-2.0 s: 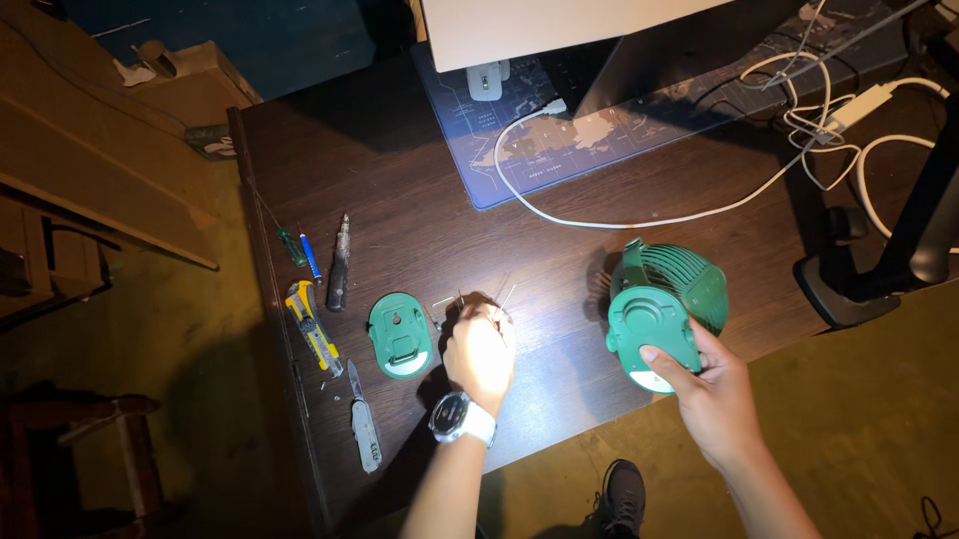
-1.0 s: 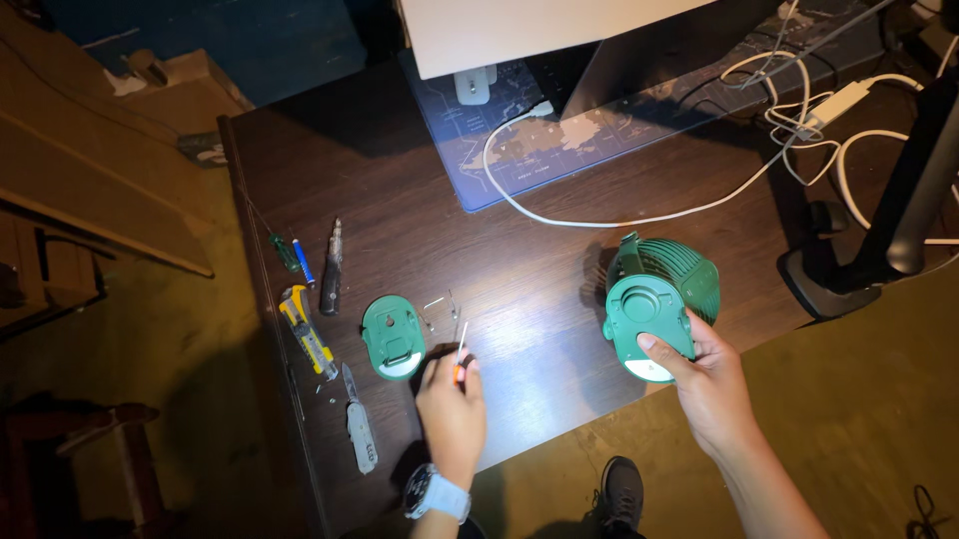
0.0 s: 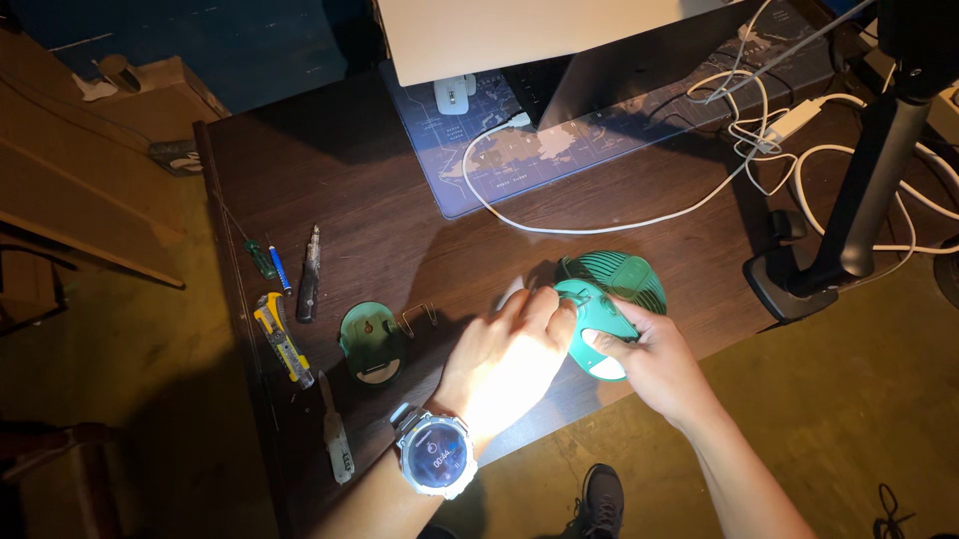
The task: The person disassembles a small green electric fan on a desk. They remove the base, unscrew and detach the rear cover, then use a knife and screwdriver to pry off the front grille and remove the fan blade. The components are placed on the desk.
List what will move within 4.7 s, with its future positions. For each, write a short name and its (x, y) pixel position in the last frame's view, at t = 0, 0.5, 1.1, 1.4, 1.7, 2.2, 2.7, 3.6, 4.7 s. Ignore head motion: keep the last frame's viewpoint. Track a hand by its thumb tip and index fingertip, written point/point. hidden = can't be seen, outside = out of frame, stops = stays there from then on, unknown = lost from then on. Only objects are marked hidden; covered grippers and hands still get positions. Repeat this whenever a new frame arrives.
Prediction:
small green electric fan: (619, 296) (618, 297) (588, 258) (584, 283) (605, 294) (632, 280) (629, 288) (635, 294) (638, 291)
green oval fan base cover: (599, 325) (599, 324) (580, 315) (571, 311) (562, 306) (585, 314) (584, 316) stops
left hand: (549, 330)/(555, 310) (558, 350)/(550, 347) (607, 339)/(589, 332) (583, 339)/(590, 309) (529, 354)/(522, 343) (561, 331)/(545, 324) (559, 354)/(560, 347) (562, 324)/(555, 348) (553, 336)/(552, 337)
right hand: (589, 335)/(584, 299) (589, 340)/(583, 300) (598, 336)/(592, 313) (567, 348)/(563, 305) (559, 339)/(564, 300) (585, 338)/(597, 294) (582, 342)/(595, 293) (585, 344)/(604, 298) (587, 347)/(600, 299)

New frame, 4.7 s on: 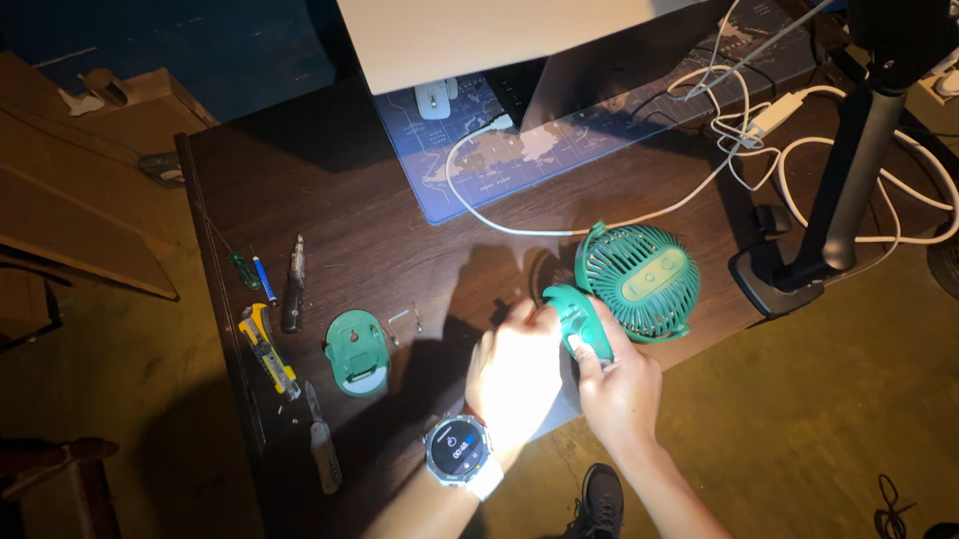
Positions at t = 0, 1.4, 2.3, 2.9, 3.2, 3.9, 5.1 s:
small green electric fan: (629, 289) (607, 304) (611, 310) (613, 306) (616, 310) (626, 307) (629, 268)
green oval fan base cover: (577, 323) (555, 338) (573, 336) (574, 341) (575, 344) (589, 335) (609, 280)
left hand: (542, 339)/(541, 340) (541, 358)/(541, 334) (554, 350)/(548, 334) (458, 349)/(449, 354) (465, 341)/(456, 347) (437, 405)/(447, 407) (551, 367)/(559, 337)
right hand: (579, 348)/(590, 299) (555, 366)/(566, 314) (561, 353)/(571, 313) (574, 359)/(584, 319) (576, 361)/(586, 323) (585, 345)/(595, 309) (626, 312)/(622, 262)

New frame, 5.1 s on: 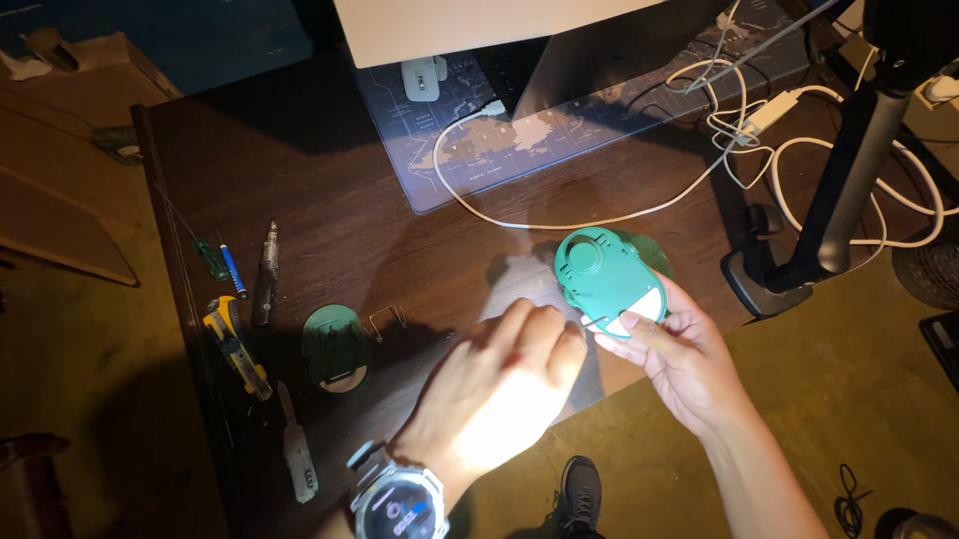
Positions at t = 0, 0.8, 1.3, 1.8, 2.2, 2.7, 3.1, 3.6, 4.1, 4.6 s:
small green electric fan: (629, 269) (622, 275) (617, 278) (627, 284) (619, 282) (626, 290) stops
green oval fan base cover: (608, 281) (598, 294) (578, 299) (590, 299) (581, 294) (590, 305) stops
left hand: (553, 374)/(563, 341) (574, 374)/(564, 363) (527, 377)/(529, 356) (567, 363)/(568, 352) (566, 368)/(572, 341) (568, 337)/(560, 343) (573, 352)/(575, 342) (562, 365)/(554, 354) (583, 365)/(571, 358) (565, 346)/(561, 347)
right hand: (626, 315)/(621, 263) (617, 337)/(618, 282) (582, 338)/(597, 288) (599, 337)/(614, 290) (593, 334)/(614, 287) (592, 345)/(613, 297) (598, 336)/(614, 288) (590, 338)/(609, 290) (594, 350)/(611, 296) (586, 348)/(607, 294)

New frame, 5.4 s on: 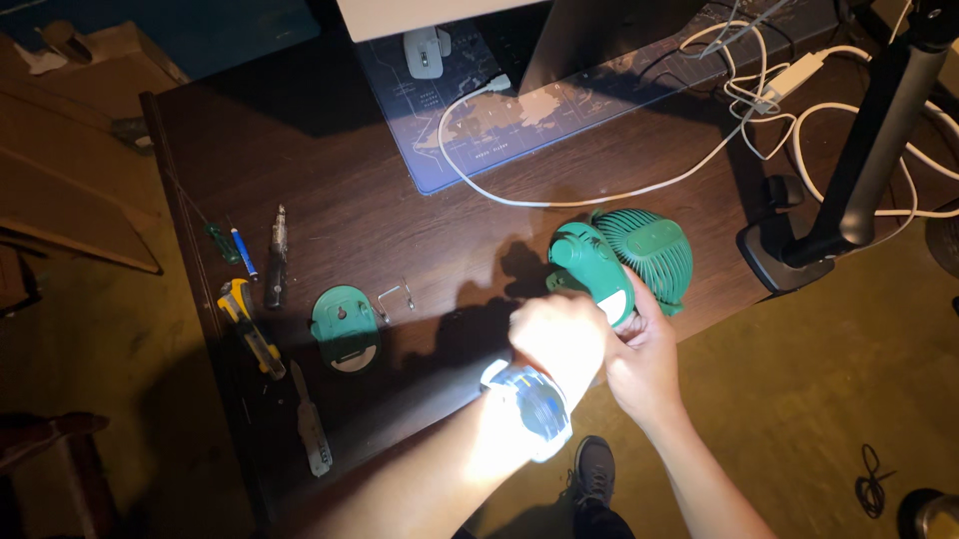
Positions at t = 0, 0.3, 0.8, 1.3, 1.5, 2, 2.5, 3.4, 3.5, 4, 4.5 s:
small green electric fan: (635, 262) (630, 264) (621, 264) (621, 267) (618, 267) (619, 267) (623, 267) (621, 264) (625, 264) (625, 254) (627, 243)
green oval fan base cover: (590, 274) (586, 279) (577, 282) (577, 287) (575, 288) (577, 288) (583, 296) (580, 296) (582, 296) (591, 275) (605, 266)
left hand: (584, 342)/(574, 333) (565, 324)/(559, 318) (569, 328)/(562, 320) (566, 327)/(557, 324) (560, 332)/(550, 328) (576, 324)/(562, 325) (459, 365)/(451, 368) (427, 336)/(422, 332) (398, 354)/(401, 335) (505, 350)/(502, 325) (614, 349)/(613, 329)
right hand: (587, 320)/(608, 268) (587, 325)/(606, 270) (579, 330)/(598, 274) (578, 332)/(595, 277) (577, 333)/(596, 277) (581, 335)/(598, 279) (586, 333)/(601, 284) (585, 334)/(601, 286) (586, 334)/(602, 285) (599, 316)/(612, 259) (623, 320)/(629, 258)

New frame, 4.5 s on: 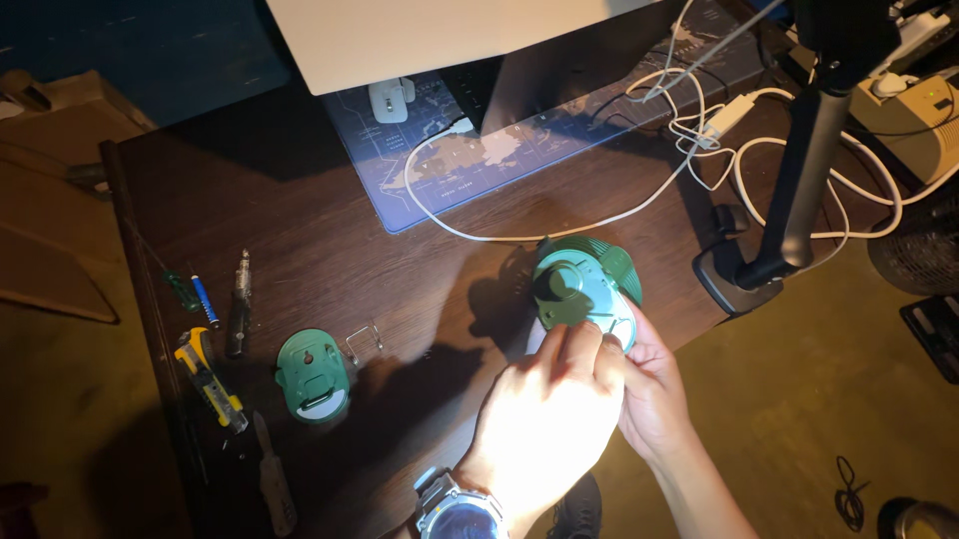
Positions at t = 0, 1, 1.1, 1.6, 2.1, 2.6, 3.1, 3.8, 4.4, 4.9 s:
small green electric fan: (601, 277) (595, 285) (594, 286) (587, 295) stops
green oval fan base cover: (581, 299) (565, 308) (563, 310) (545, 322) (545, 320) (548, 320) (545, 323) (541, 319) (538, 311) (541, 320)
left hand: (592, 382)/(590, 363) (581, 393)/(573, 384) (573, 387)/(566, 378) (548, 384)/(547, 368) (553, 357)/(546, 363) (555, 360)/(541, 354) (554, 369)/(543, 360) (544, 358)/(536, 358) (553, 362)/(545, 361) (554, 356)/(547, 361)
right hand: (601, 351)/(603, 291) (583, 360)/(589, 302) (579, 358)/(586, 300) (554, 366)/(559, 314) (556, 364)/(565, 311) (561, 368)/(564, 313) (554, 370)/(563, 318) (549, 370)/(557, 318) (544, 365)/(559, 314) (542, 375)/(554, 319)

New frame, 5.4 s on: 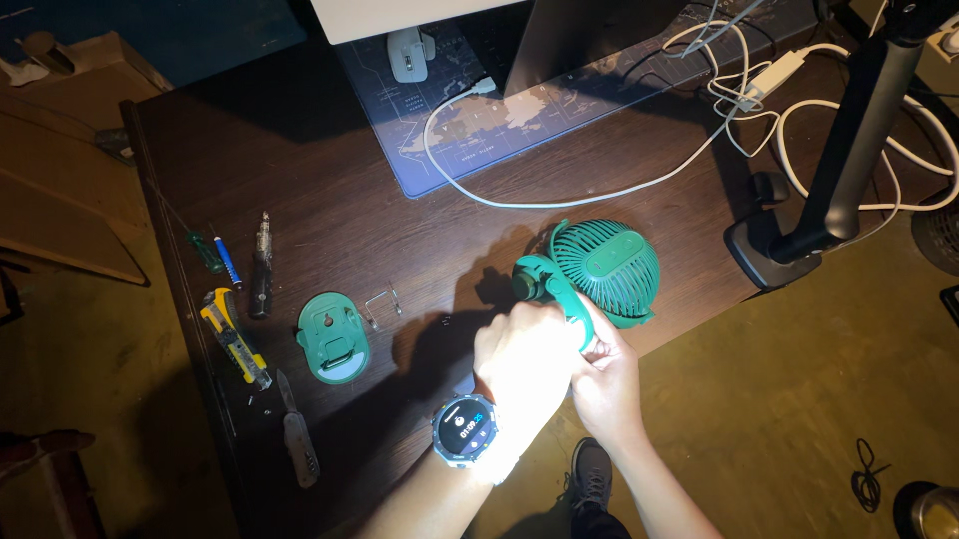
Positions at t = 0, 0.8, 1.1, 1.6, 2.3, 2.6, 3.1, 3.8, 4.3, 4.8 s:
green oval fan base cover: (554, 295) (545, 295) (550, 308) (552, 313) (555, 305) (558, 309) (556, 316) (519, 326) (484, 356) (417, 324)
left hand: (576, 339)/(558, 340) (566, 332)/(548, 334) (466, 348)/(461, 347) (439, 331)/(437, 335) (401, 389)/(394, 347) (404, 376)/(390, 347) (548, 306)/(522, 276) (504, 320)/(485, 292) (456, 350)/(472, 316) (370, 300)/(411, 284)
right hand: (556, 349)/(569, 293) (543, 347)/(561, 295) (552, 346)/(567, 299) (552, 345)/(567, 302) (586, 333)/(571, 297) (612, 315)/(574, 309) (605, 327)/(575, 317) (602, 305)/(574, 296) (603, 305)/(575, 296) (603, 313)/(577, 304)

